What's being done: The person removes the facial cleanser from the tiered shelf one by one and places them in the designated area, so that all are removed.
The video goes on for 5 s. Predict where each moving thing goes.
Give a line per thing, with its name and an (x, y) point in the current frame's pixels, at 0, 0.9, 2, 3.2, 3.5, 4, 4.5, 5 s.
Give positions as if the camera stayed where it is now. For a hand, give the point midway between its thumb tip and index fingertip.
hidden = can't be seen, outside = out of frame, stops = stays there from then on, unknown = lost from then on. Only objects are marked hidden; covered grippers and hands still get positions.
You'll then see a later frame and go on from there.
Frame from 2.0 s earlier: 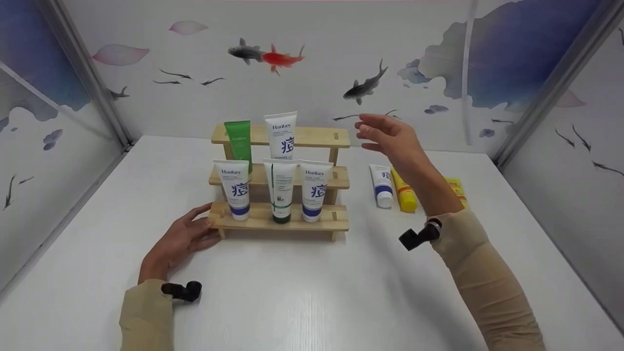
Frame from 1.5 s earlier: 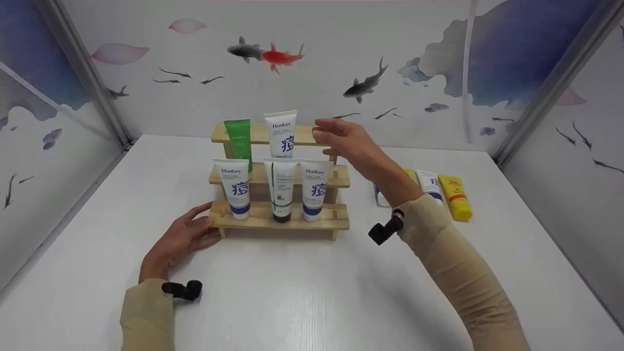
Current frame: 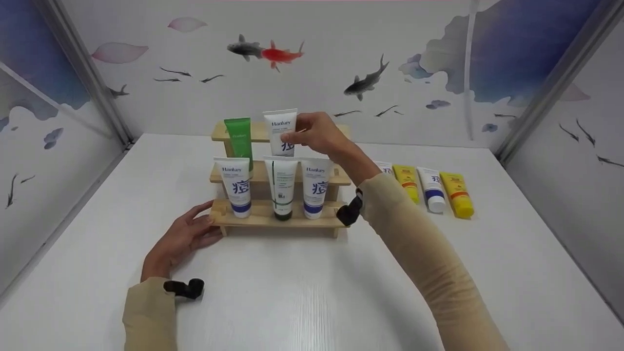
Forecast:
white and blue Hankey cleanser tube: (282, 138) (359, 104) (462, 143) (488, 189) (484, 193) (482, 199) (487, 201) (482, 197)
right hand: (288, 133) (363, 93) (469, 129) (495, 174) (494, 179) (494, 191) (497, 197) (496, 187)

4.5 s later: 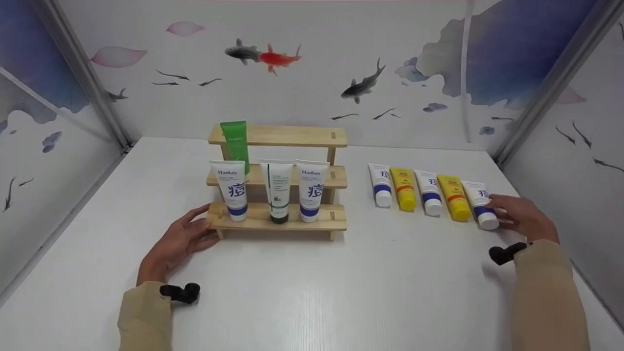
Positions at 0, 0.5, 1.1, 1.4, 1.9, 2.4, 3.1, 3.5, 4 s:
right hand: (494, 199) (492, 189) (463, 130) (427, 119) (367, 118) (300, 126) (251, 129) (246, 129) (245, 134)

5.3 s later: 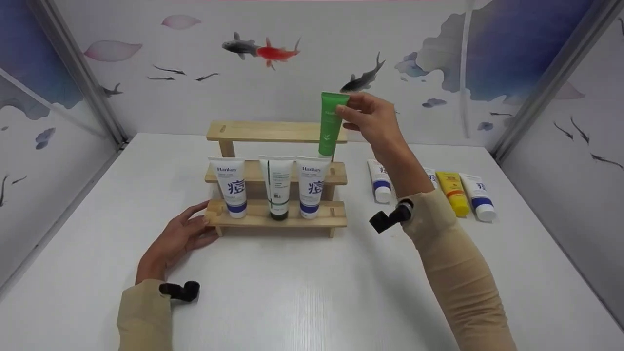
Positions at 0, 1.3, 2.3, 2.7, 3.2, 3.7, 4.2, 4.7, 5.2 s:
green cleanser tube: (331, 126) (386, 195) (389, 224) stops
right hand: (344, 106) (398, 170) (396, 202) (395, 207) (396, 207) (387, 192) (357, 181) (328, 190) (319, 188)

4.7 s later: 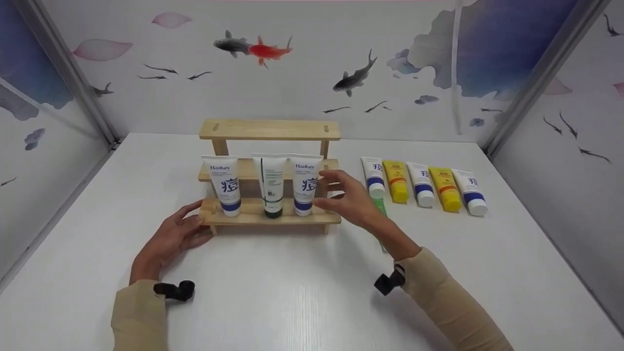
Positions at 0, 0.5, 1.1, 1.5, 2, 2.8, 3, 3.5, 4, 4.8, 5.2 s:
white and blue Hankey cleanser tube: (305, 185) (305, 185) (317, 178) (349, 173) (388, 180) (416, 197) (413, 208) (404, 222) (407, 226) (413, 228) (412, 229)
right hand: (322, 187) (312, 185) (323, 176) (353, 171) (394, 175) (423, 188) (419, 197) (410, 213) (411, 216) (418, 216) (415, 202)

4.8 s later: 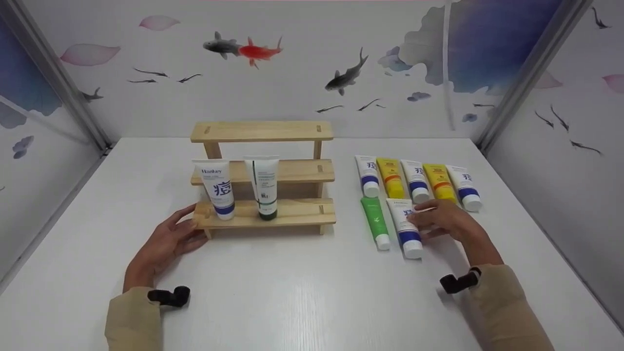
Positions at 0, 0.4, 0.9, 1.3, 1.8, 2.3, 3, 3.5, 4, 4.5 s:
white tube with dark green cap: (264, 187) (264, 187) (264, 187) (264, 187) (264, 187) (264, 187) (265, 187) (268, 188) (289, 178) (319, 170)
right hand: (414, 213) (410, 199) (374, 180) (345, 173) (314, 168) (287, 176) (273, 184) (274, 185) (296, 173) (326, 162)

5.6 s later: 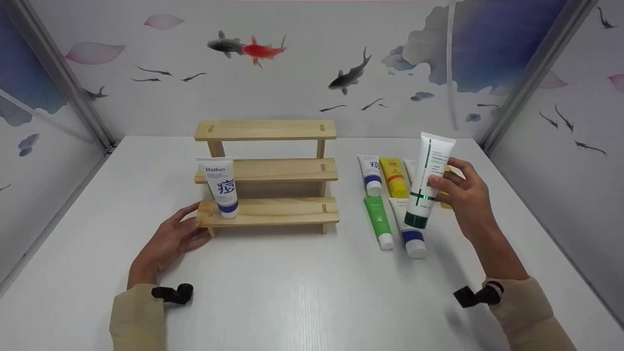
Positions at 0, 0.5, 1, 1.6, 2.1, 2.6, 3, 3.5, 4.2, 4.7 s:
white tube with dark green cap: (428, 179) (440, 204) (439, 225) (437, 234) stops
right hand: (437, 167) (452, 183) (446, 199) (441, 213) (441, 216) (446, 205) (421, 179) (365, 178) (298, 179) (257, 180)

